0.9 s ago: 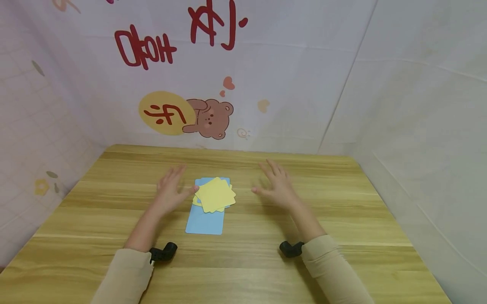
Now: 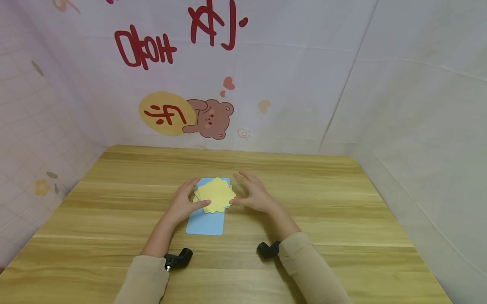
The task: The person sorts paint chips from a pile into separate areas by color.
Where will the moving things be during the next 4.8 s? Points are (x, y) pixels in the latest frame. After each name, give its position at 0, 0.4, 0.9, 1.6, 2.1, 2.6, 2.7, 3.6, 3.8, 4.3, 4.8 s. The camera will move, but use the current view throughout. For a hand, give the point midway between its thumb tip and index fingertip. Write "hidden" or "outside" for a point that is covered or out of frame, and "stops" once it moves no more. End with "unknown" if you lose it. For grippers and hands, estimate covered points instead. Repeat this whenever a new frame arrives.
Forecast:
yellow square paint chip: (215, 196) (215, 196) (215, 195) (215, 195) (216, 195) (220, 195) (221, 195) (242, 193) (247, 192) (258, 193) (262, 195)
left hand: (204, 190) (205, 193) (207, 197) (207, 200) (207, 200) (211, 199) (212, 199) (233, 196) (239, 195) (250, 196) (255, 197)
right hand: (232, 188) (225, 192) (221, 194) (220, 195) (220, 195) (225, 196) (226, 196) (248, 196) (253, 195) (263, 196) (268, 197)

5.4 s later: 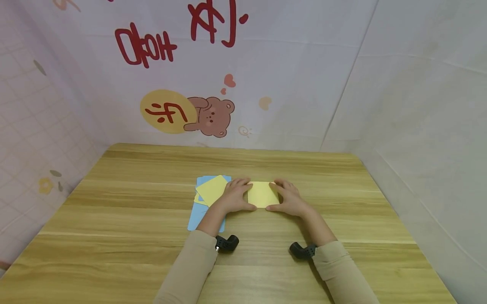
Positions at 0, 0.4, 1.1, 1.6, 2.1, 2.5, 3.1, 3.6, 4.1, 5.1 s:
yellow square paint chip: (215, 190) (215, 190) (215, 190) (215, 190) (215, 190) (217, 191) (216, 192) (217, 193) (222, 193) (241, 194)
left hand: (256, 197) (256, 194) (237, 189) (224, 191) (212, 195) (211, 196) (211, 197) (211, 198) (216, 198) (235, 199)
right hand: (269, 196) (268, 194) (259, 194) (244, 194) (231, 193) (225, 191) (220, 192) (220, 193) (225, 193) (245, 196)

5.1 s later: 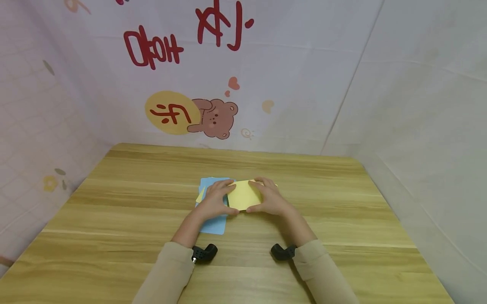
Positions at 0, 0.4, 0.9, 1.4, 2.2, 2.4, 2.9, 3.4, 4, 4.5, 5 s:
yellow square paint chip: (243, 195) (253, 195) (263, 193) stops
left hand: (238, 199) (247, 198) (257, 196) (261, 197) (261, 197) (260, 196) (253, 195) (238, 192) (218, 192) (213, 192) (213, 192)
right hand: (248, 196) (257, 196) (267, 195) (271, 197) (271, 197) (270, 195) (262, 192) (251, 193) (234, 192) (228, 193) (226, 194)

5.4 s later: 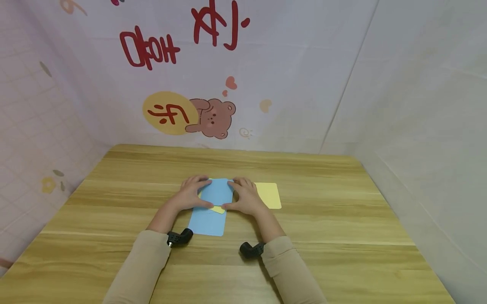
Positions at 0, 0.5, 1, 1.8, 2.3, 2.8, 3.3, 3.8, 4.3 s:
blue square paint chip: (217, 192) (220, 195) (231, 202) (251, 214) (261, 223) (268, 229) stops
left hand: (212, 194) (216, 197) (226, 203) (247, 217) (258, 225) (264, 231) (265, 232) (251, 216) (230, 201)
right hand: (224, 195) (228, 197) (238, 205) (258, 218) (269, 227) (276, 231) (276, 231) (268, 223) (254, 213)

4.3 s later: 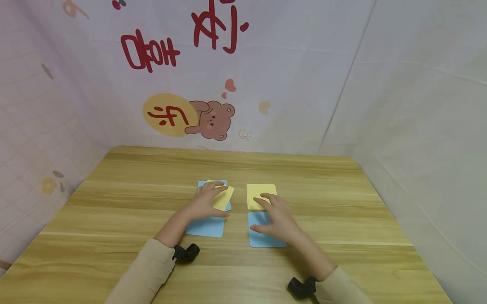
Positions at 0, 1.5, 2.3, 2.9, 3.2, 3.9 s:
yellow square paint chip: (215, 196) (216, 196) (215, 195) (219, 197) (226, 197) (250, 194)
left hand: (229, 201) (210, 195) (210, 195) (215, 197) (221, 198) (244, 196)
right hand: (252, 214) (221, 201) (222, 200) (228, 202) (234, 202) (258, 199)

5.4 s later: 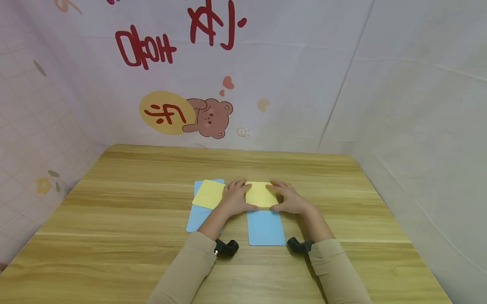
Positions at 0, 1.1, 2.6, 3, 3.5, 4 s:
yellow square paint chip: (211, 195) (211, 195) (213, 196) (214, 195) (224, 195) (241, 195)
left hand: (256, 197) (228, 193) (208, 195) (210, 194) (220, 196) (237, 197)
right hand: (269, 197) (246, 194) (219, 199) (220, 199) (232, 199) (248, 199)

